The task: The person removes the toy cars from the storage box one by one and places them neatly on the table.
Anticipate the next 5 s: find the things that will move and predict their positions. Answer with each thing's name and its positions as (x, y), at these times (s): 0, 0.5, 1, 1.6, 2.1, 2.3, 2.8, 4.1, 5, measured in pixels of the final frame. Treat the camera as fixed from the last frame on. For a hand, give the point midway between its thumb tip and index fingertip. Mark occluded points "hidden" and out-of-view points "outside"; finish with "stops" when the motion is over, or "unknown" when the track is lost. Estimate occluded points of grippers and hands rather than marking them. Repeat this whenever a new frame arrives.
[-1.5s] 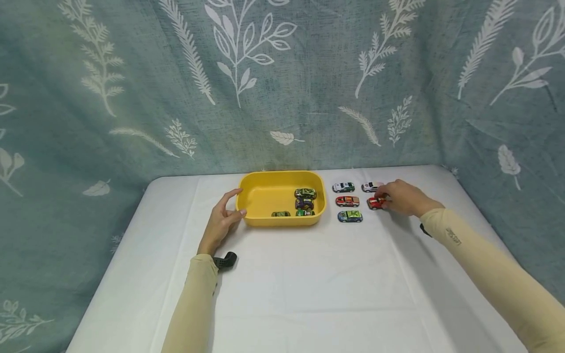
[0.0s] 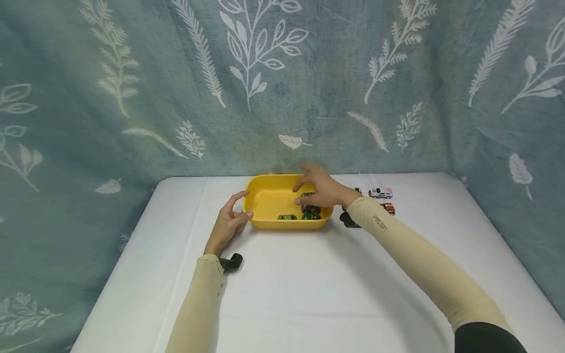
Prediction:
olive green toy car: (287, 217) (287, 217) (286, 217) (286, 216) (284, 204) (288, 195) (315, 188) (388, 220) (388, 223)
right hand: (302, 196) (292, 209) (297, 216) (296, 215) (293, 202) (297, 194) (323, 186) (392, 217) (392, 223)

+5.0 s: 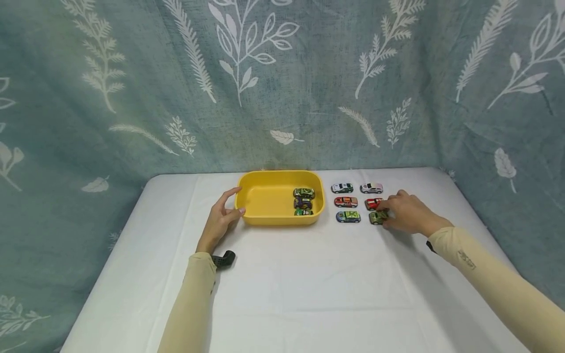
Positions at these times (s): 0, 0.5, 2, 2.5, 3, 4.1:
green and black patterned toy car: (304, 193) (304, 193) (302, 195) (301, 194) (299, 188) (375, 175)
right hand: (382, 218) (368, 192) (305, 185) (306, 191) (305, 185) (378, 174)

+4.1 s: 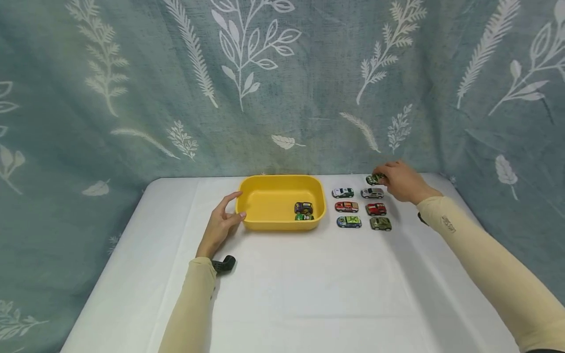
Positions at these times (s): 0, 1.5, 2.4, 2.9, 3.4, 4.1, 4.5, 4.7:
green and black patterned toy car: (376, 179) (399, 195) stops
blue and black toy car: (304, 208) (304, 208) (304, 208) (304, 208) (303, 207) (302, 188) (323, 181) (337, 184)
right hand: (379, 179) (402, 189) (319, 188) (304, 202) (305, 206) (307, 188) (328, 181) (340, 183)

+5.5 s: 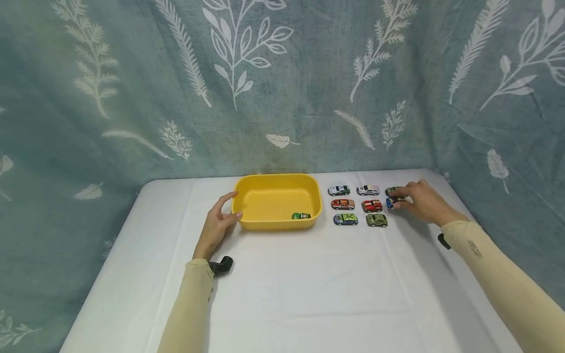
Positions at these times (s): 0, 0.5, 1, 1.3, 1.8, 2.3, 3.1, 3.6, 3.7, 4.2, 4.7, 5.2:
bright green and white toy car: (301, 216) (301, 216) (301, 216) (301, 216) (301, 216) (301, 216) (301, 217) (300, 215) (300, 214) (300, 190) (327, 183) (353, 183)
right hand: (394, 200) (401, 205) (401, 201) (384, 188) (329, 183) (306, 201) (305, 214) (306, 214) (305, 213) (305, 190) (330, 184) (358, 182)

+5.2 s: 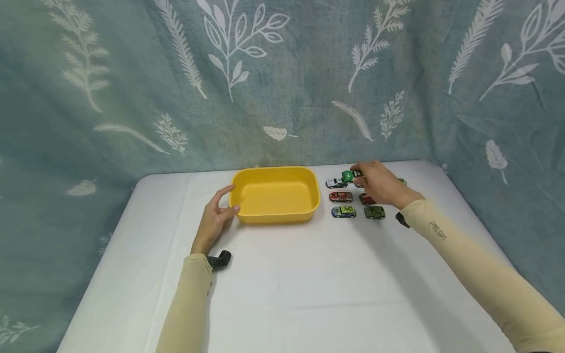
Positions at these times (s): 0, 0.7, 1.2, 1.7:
bright green and white toy car: (350, 176) (402, 188) (406, 209) (404, 212)
right hand: (356, 175) (406, 188) (411, 208) (407, 209)

